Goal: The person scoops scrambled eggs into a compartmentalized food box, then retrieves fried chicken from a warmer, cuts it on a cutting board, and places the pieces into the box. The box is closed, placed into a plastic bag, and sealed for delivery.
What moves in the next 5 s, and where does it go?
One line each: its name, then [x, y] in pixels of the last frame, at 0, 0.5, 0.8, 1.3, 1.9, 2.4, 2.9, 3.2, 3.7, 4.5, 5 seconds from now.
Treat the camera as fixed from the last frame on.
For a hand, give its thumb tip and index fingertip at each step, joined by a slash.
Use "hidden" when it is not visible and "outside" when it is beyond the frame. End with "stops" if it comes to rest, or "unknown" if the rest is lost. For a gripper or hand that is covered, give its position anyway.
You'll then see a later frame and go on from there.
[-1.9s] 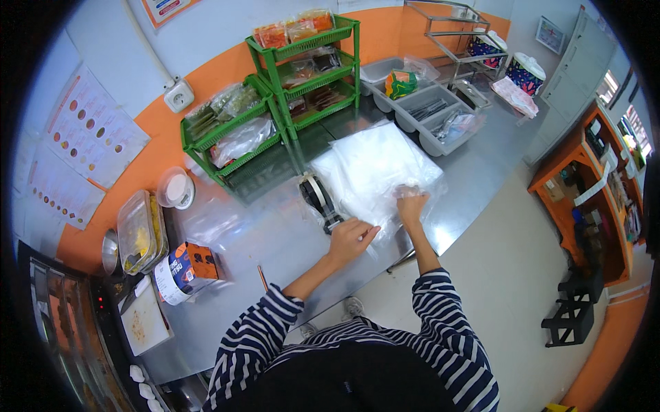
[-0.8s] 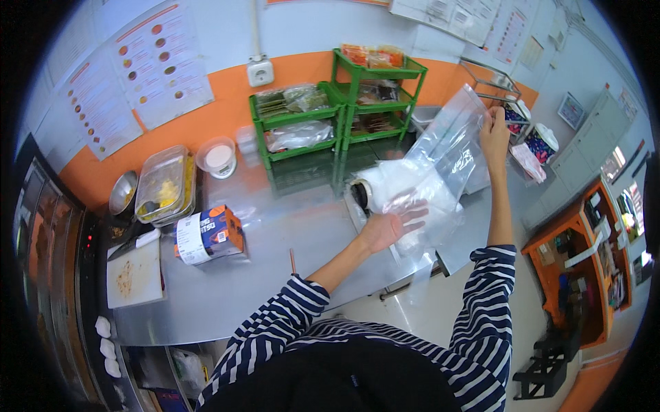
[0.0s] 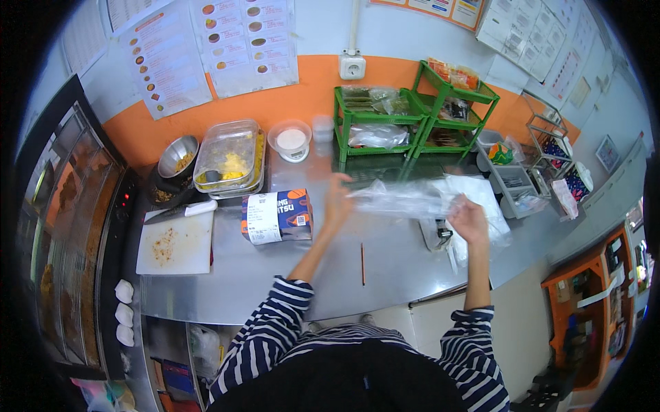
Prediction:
large clear plastic bag: [400, 199] [340, 261] [302, 292] [252, 299] [213, 297] [195, 291] [203, 279] [202, 265] [194, 267] [211, 300] [219, 280]
blue and orange food box with white label: [276, 215] [276, 215] [276, 215] [276, 215] [276, 215] [263, 234] [250, 307] [250, 307] [250, 307] [250, 307] [291, 285]
blue and orange food box without label: hidden hidden hidden hidden hidden hidden [277, 223] [273, 225] [220, 257] [222, 281] [218, 293]
small clear plastic packet: hidden hidden [376, 140] [378, 161] hidden hidden hidden hidden hidden hidden hidden
left hand: [360, 195]/[350, 179] [329, 307]/[339, 303] [290, 334]/[294, 326] [233, 331]/[226, 307] [213, 325]/[194, 300] [193, 316]/[181, 306] [201, 307]/[173, 282] [198, 292]/[175, 258] [226, 317]/[211, 289] [266, 290]/[260, 282] [177, 281]/[170, 268]
right hand: [454, 196]/[452, 196] [387, 165]/[381, 159] [366, 140]/[367, 137] [384, 160]/[371, 163] [244, 278]/[236, 273] [287, 257]/[258, 212] [286, 240]/[261, 204] [279, 233]/[251, 204] [219, 243]/[214, 249] [222, 295]/[212, 275] [308, 297]/[279, 260]

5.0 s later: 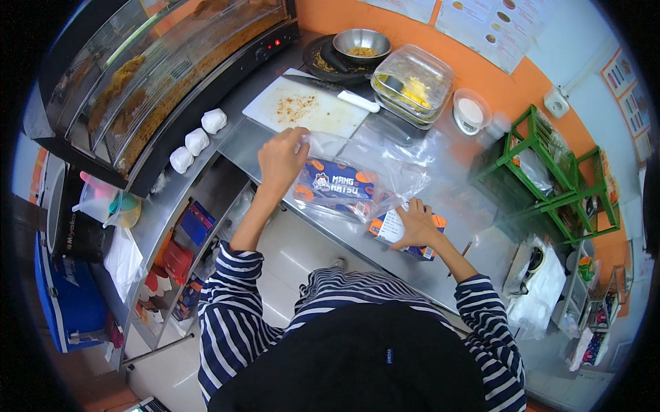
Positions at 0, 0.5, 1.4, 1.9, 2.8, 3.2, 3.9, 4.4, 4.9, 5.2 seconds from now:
large clear plastic bag: [351, 177] [329, 175] [316, 171] [314, 167] [333, 168] [343, 171] [375, 198] [400, 207] stops
blue and orange food box with white label: [406, 231] [467, 146] [333, 175] [331, 178] [331, 171] [342, 174] [423, 210] [407, 210] [412, 212] [412, 212]
left hand: [304, 147]/[307, 131] [285, 130]/[286, 114] [265, 99]/[279, 79] [264, 110]/[279, 79] [399, 160]/[376, 106] [349, 222]/[329, 205] [324, 136]/[317, 122] [388, 199]/[393, 194] stops
right hand: [399, 248]/[400, 199] [503, 151]/[470, 108] [338, 201]/[324, 140] [348, 196]/[353, 161] [343, 165]/[364, 124] [347, 124]/[345, 139] [410, 139]/[414, 121] [397, 192]/[408, 175] [512, 301]/[512, 299] [513, 301]/[512, 298]

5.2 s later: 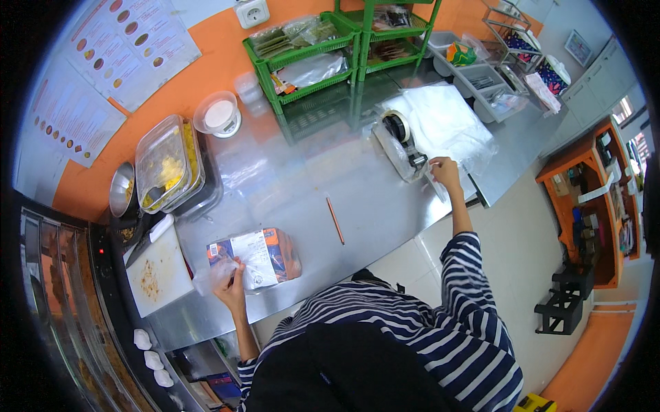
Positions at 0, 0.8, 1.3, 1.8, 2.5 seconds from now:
strip of clear tape: [427, 165] [434, 151] [254, 255] [252, 253] [250, 260]
left hand: [240, 267]/[235, 261] [244, 266]/[237, 259] [249, 265]/[240, 260] [246, 258]/[239, 250] [246, 248]/[245, 248]
right hand: [434, 163]/[431, 163] [436, 138]/[438, 138] [259, 249]/[254, 246] [261, 257]/[259, 249] [253, 274]/[256, 272]

